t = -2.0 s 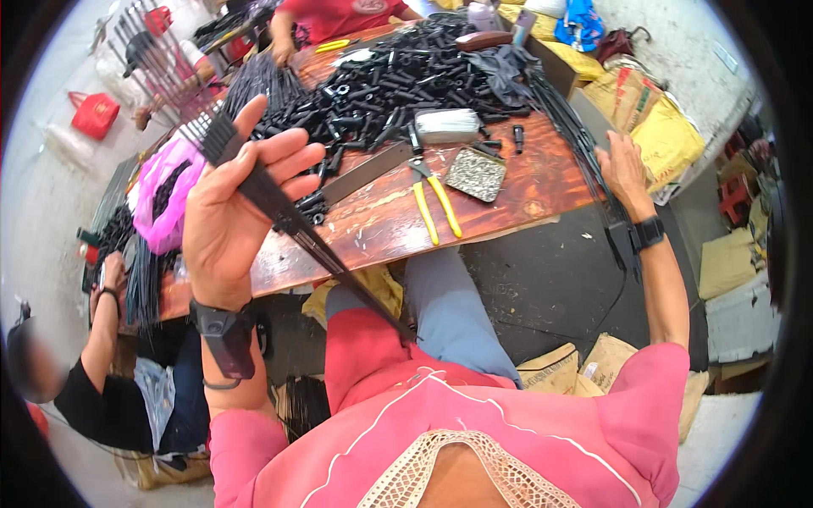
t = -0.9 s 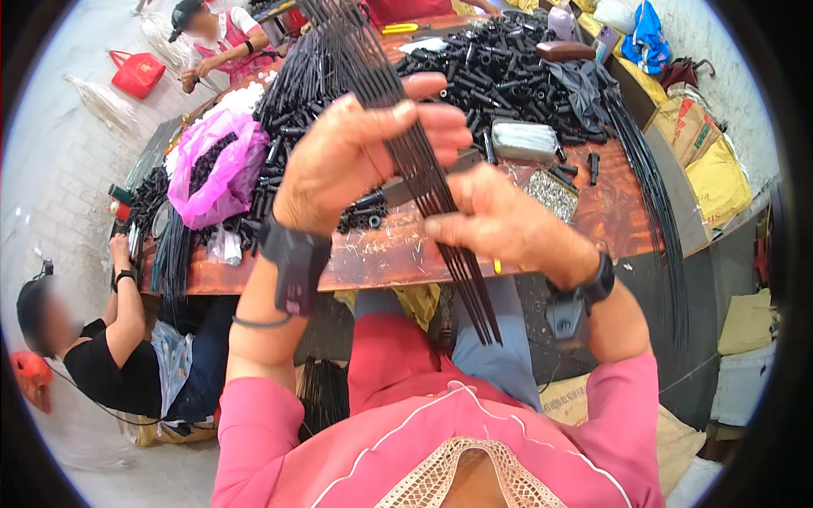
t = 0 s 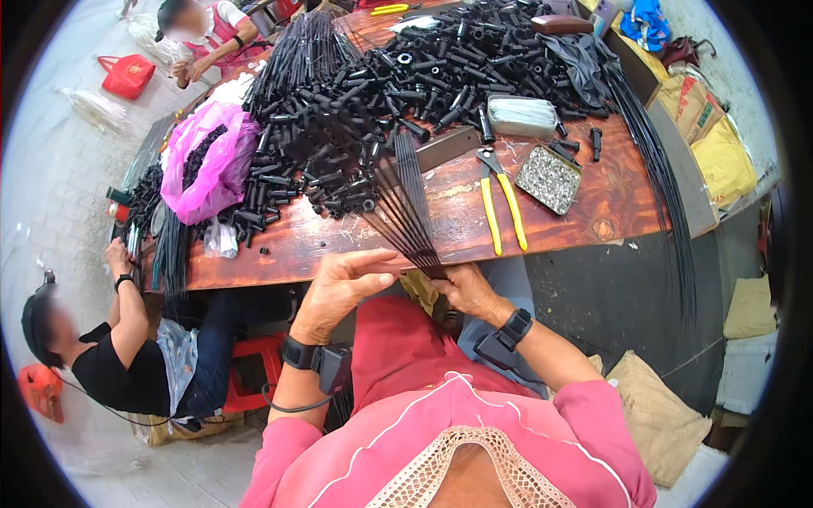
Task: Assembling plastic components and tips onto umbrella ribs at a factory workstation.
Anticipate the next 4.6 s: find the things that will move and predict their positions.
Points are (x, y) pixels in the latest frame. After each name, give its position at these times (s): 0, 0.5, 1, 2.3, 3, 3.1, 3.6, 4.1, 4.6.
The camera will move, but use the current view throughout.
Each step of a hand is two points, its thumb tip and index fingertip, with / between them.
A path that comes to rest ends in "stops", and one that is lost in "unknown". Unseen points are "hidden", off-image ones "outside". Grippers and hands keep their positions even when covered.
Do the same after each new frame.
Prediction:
bundle of black umbrella ribs: (413, 235) (419, 236) (419, 245) (413, 244) (413, 258) stops
thin silver wire: hidden hidden hidden (465, 149) (423, 157) stops
left hand: (391, 280)/(397, 257) (399, 201)/(403, 141) (389, 168)/(411, 158) (413, 171)/(432, 162) stops
right hand: (435, 290)/(428, 280) (436, 291)/(436, 286) (457, 307)/(462, 298) (513, 154)/(501, 149) (496, 170)/(438, 153) (499, 166)/(439, 150) (494, 163)/(437, 147) (492, 167)/(436, 153) (488, 168)/(434, 152)

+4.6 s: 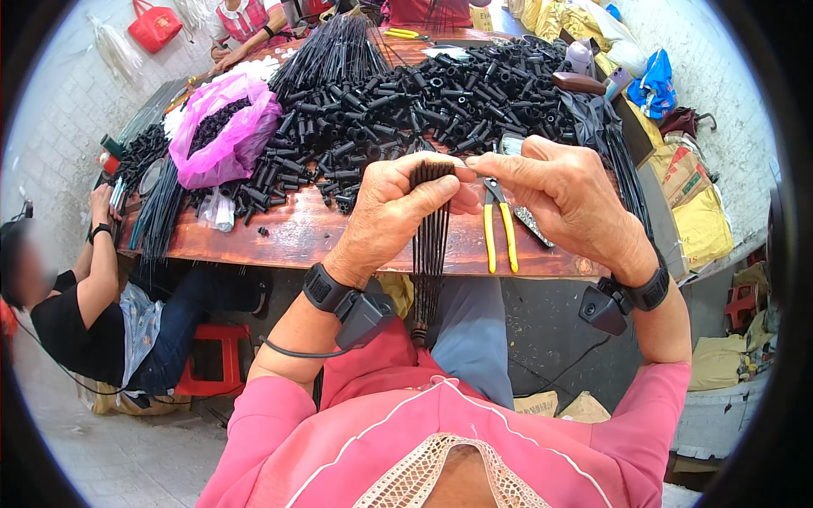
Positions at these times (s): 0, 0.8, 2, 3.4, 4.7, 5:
thin silver wire: (461, 163) (458, 168) (445, 157) (450, 156) (436, 155) (449, 161)
right hand: (514, 187)/(477, 164) (514, 180)/(483, 165) (497, 174)/(461, 153) (501, 161)/(464, 146) (493, 199)/(489, 162) (411, 255)/(417, 224)

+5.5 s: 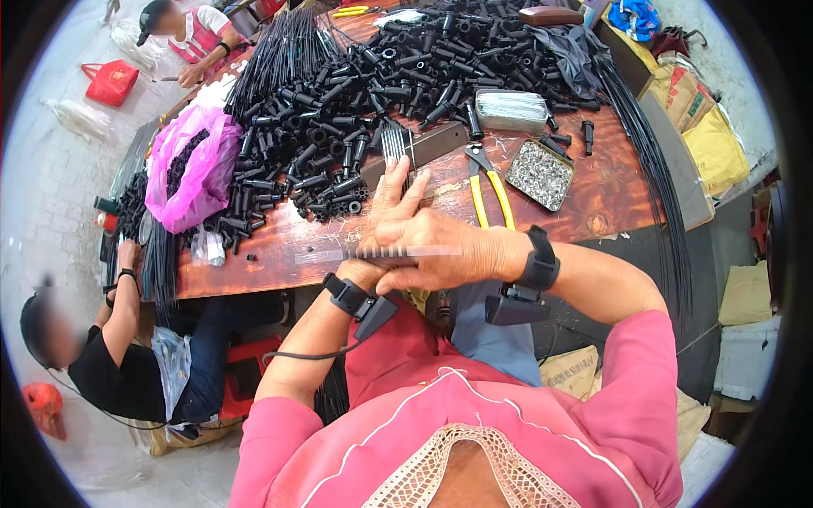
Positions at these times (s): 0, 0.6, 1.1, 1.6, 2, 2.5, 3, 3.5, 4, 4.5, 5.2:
bundle of black umbrella ribs: (409, 264) (414, 313) (411, 301) (407, 287) (409, 286) (411, 286) (412, 286) (413, 285) (414, 285) (413, 284) hidden
thin silver wire: (379, 254) (417, 408) (400, 395) (379, 378) (377, 380) (374, 383) (378, 391) (383, 399) (388, 408) (384, 397) hidden
thin silver wire: hidden hidden hidden (420, 137) (421, 137) (421, 136) (422, 136) (417, 141) (412, 135) (393, 140) hidden
flat brown bar: (422, 150) (422, 150) (422, 150) (422, 150) (400, 153) (399, 160) stops
left hand: (438, 232)/(427, 176) (429, 210)/(410, 165) unknown
right hand: (381, 286)/(378, 261) (456, 339)/(408, 279) (519, 101)/(517, 97) (436, 136)/(439, 130) (431, 148)/(432, 139) (424, 159)/(426, 150) (441, 139)/(435, 133) (444, 142)/(421, 134) (449, 127)/(426, 123) (426, 130)/(411, 130) (516, 101)/(516, 94)

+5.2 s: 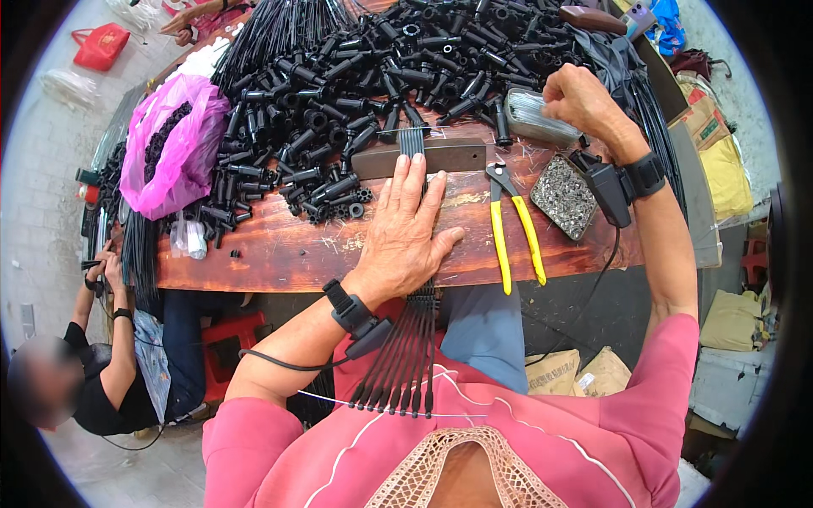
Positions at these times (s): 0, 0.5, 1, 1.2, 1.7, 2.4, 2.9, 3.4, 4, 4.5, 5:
thin silver wire: hidden hidden (393, 417) hidden hidden hidden hidden hidden hidden (402, 422) (384, 377)
thin silver wire: hidden hidden (435, 122) (434, 124) (432, 125) (429, 122) (426, 122) (422, 122) (420, 122) stops
right hand: (552, 108)/(553, 100) (559, 99)/(556, 101) (465, 127)/(452, 116) (465, 132)/(446, 116) (461, 132)/(443, 117) (473, 121)/(438, 116) (471, 123)/(433, 114) (461, 120)/(428, 118) (455, 119)/(426, 116) (452, 118)/(420, 111) (437, 111)/(412, 100)

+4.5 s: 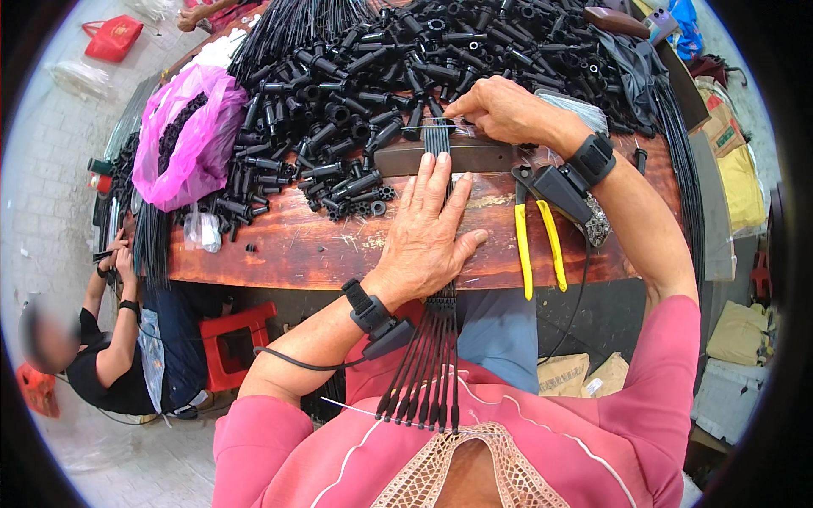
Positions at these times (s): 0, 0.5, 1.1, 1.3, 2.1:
bundle of black umbrella ribs: (440, 302) (428, 303) (416, 304) (422, 234) (423, 351)
thin silver wire: (414, 424) (398, 378) (382, 327) (349, 155) hidden
thin silver wire: (429, 127) (432, 125) (435, 122) (444, 141) (448, 414)
thin silver wire: (440, 118) (438, 117) (437, 115) (443, 162) (451, 419)
right hand: (476, 117)/(443, 108) (461, 108)/(436, 97) (428, 316)/(416, 291) (415, 309)/(409, 260) (439, 139)/(442, 177)

